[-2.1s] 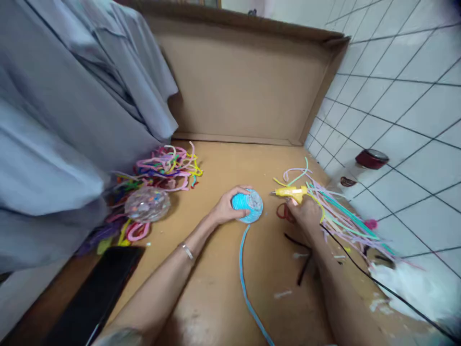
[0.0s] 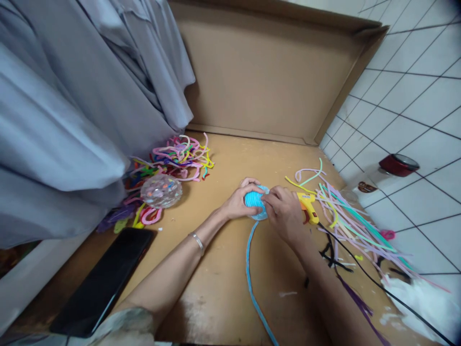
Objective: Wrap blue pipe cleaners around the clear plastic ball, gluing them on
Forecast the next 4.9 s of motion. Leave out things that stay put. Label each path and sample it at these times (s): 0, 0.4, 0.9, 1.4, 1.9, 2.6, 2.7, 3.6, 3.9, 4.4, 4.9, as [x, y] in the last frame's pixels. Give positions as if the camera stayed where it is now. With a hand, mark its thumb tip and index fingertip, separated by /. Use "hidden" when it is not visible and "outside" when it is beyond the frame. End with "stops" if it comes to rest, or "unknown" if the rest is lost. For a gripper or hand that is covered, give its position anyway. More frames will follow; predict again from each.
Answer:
yellow hot glue gun: [305, 203] [305, 203] [305, 203] [305, 203] [305, 203] [309, 191] [306, 191] [294, 194] stops
left hand: [259, 211]/[264, 195] [260, 210]/[263, 191] [261, 209]/[263, 197] [265, 219]/[264, 195] [259, 208]/[258, 188] stops
right hand: [267, 200]/[261, 201] [267, 202]/[261, 201] [276, 198]/[267, 193] [261, 206]/[265, 188] [278, 216]/[275, 221] [304, 197]/[310, 200] [299, 199]/[307, 201] [292, 203]/[298, 206] stops

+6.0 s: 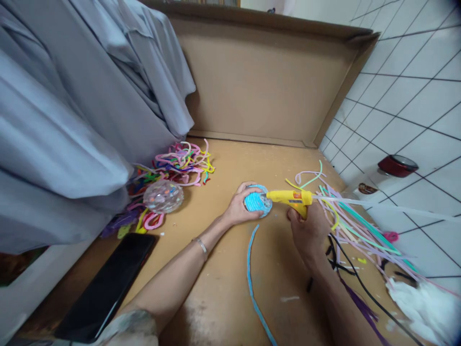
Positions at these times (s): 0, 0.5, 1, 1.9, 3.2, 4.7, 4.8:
clear plastic ball partly wrapped in blue: [257, 201] [257, 201] [257, 201] [258, 201] [262, 210] stops
yellow hot glue gun: [294, 199] [293, 198] [295, 198] [299, 202] [313, 206] stops
long blue pipe cleaner: [251, 287] [251, 287] [251, 287] [251, 287] [292, 281] [286, 285] [286, 285]
left hand: [261, 213]/[262, 193] [261, 214]/[262, 193] [261, 214]/[262, 193] [261, 213]/[261, 193] [262, 222]/[268, 203] stops
right hand: [294, 208]/[299, 208] [294, 208]/[298, 209] [296, 208]/[300, 210] [300, 207]/[302, 205] [283, 231]/[278, 218] [273, 227]/[266, 220] [273, 227]/[266, 219]

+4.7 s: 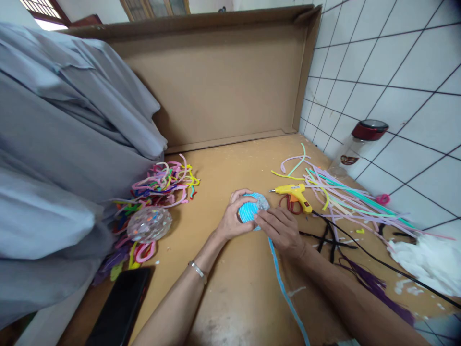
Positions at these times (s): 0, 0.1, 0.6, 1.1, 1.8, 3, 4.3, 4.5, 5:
long blue pipe cleaner: [281, 283] [281, 282] [280, 283] [282, 282] [285, 281] [300, 264] [295, 267] [295, 269] [291, 272]
left hand: [253, 222]/[256, 203] [253, 222]/[256, 203] [255, 222]/[257, 203] [255, 222]/[254, 202] [256, 222]/[260, 204] [258, 223]/[257, 204] [258, 223]/[256, 204] [252, 215]/[256, 205] [251, 207]/[253, 208]

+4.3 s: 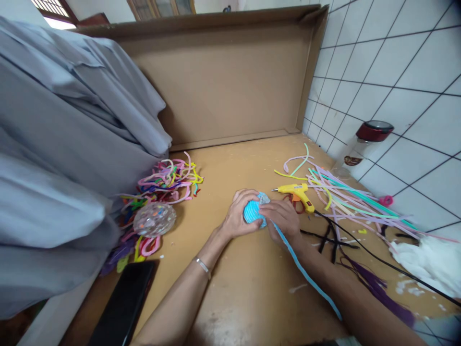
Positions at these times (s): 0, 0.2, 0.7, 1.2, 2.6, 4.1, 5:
long blue pipe cleaner: [297, 263] [298, 265] [294, 267] [295, 267] [274, 207] [292, 252] [294, 259]
left hand: [261, 221]/[260, 201] [255, 212]/[259, 203] [255, 204]/[256, 205] [255, 205]/[250, 202] [244, 199]/[237, 195] [249, 204]/[246, 196] [250, 206]/[250, 199]
right hand: [267, 214]/[258, 214] [267, 214]/[256, 213] [264, 217]/[253, 218] [265, 218]/[254, 218] [271, 210]/[265, 213] [259, 208]/[254, 194] [255, 212]/[248, 205]

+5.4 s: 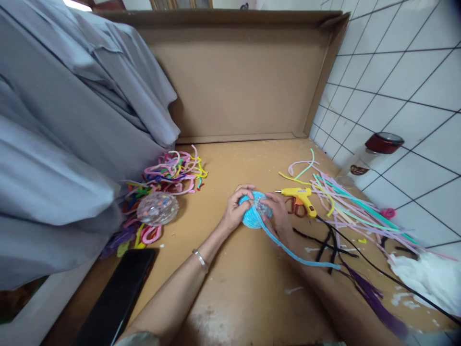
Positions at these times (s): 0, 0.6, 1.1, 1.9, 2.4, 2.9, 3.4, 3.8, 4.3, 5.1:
long blue pipe cleaner: [292, 255] [288, 252] [291, 252] [292, 249] [295, 244] [295, 243] [296, 247] [297, 247] [296, 247] [316, 187]
left hand: [252, 203]/[252, 201] [253, 202]/[255, 202] [251, 200]/[258, 202] [257, 206]/[261, 202] [254, 203]/[260, 199] [251, 200]/[259, 197] [254, 203]/[258, 196] [253, 203]/[260, 199] [257, 208]/[261, 198] [270, 215]/[262, 194]
right hand: [264, 215]/[259, 202] [259, 217]/[251, 210] [262, 215]/[254, 210] [264, 211]/[258, 206] [267, 216]/[264, 208] [265, 217]/[259, 211] [264, 216]/[259, 212] [264, 217]/[258, 210] [263, 215]/[258, 210] [262, 186]/[256, 186]

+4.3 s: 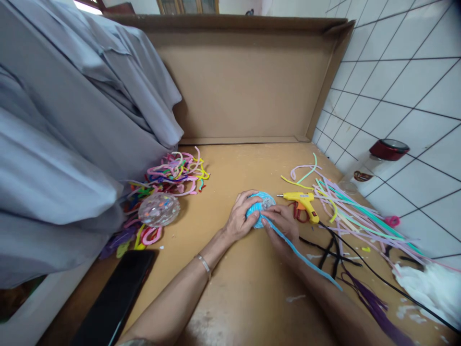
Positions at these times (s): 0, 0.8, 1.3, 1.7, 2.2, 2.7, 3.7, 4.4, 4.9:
clear plastic ball partly wrapped in blue: [261, 210] [262, 209] [253, 202] [251, 200] [254, 202] [257, 205] stops
yellow hot glue gun: [304, 200] [304, 200] [304, 200] [301, 198] [301, 186] [289, 191] stops
long blue pipe cleaner: [298, 254] [321, 194] [258, 248] [262, 252] [268, 257] [289, 247] [291, 239] stops
left hand: [259, 213]/[263, 202] [272, 220]/[264, 198] [260, 207]/[247, 190] [260, 205]/[246, 189] [261, 208]/[248, 190] [265, 211]/[255, 192] [269, 213]/[260, 192] stops
right hand: [265, 220]/[260, 215] [265, 191]/[259, 191] [282, 189]/[279, 184] [297, 203]/[312, 206] [294, 194]/[307, 194] [287, 199]/[297, 199] [288, 200]/[297, 205] [289, 200]/[298, 206] [289, 200]/[302, 208]

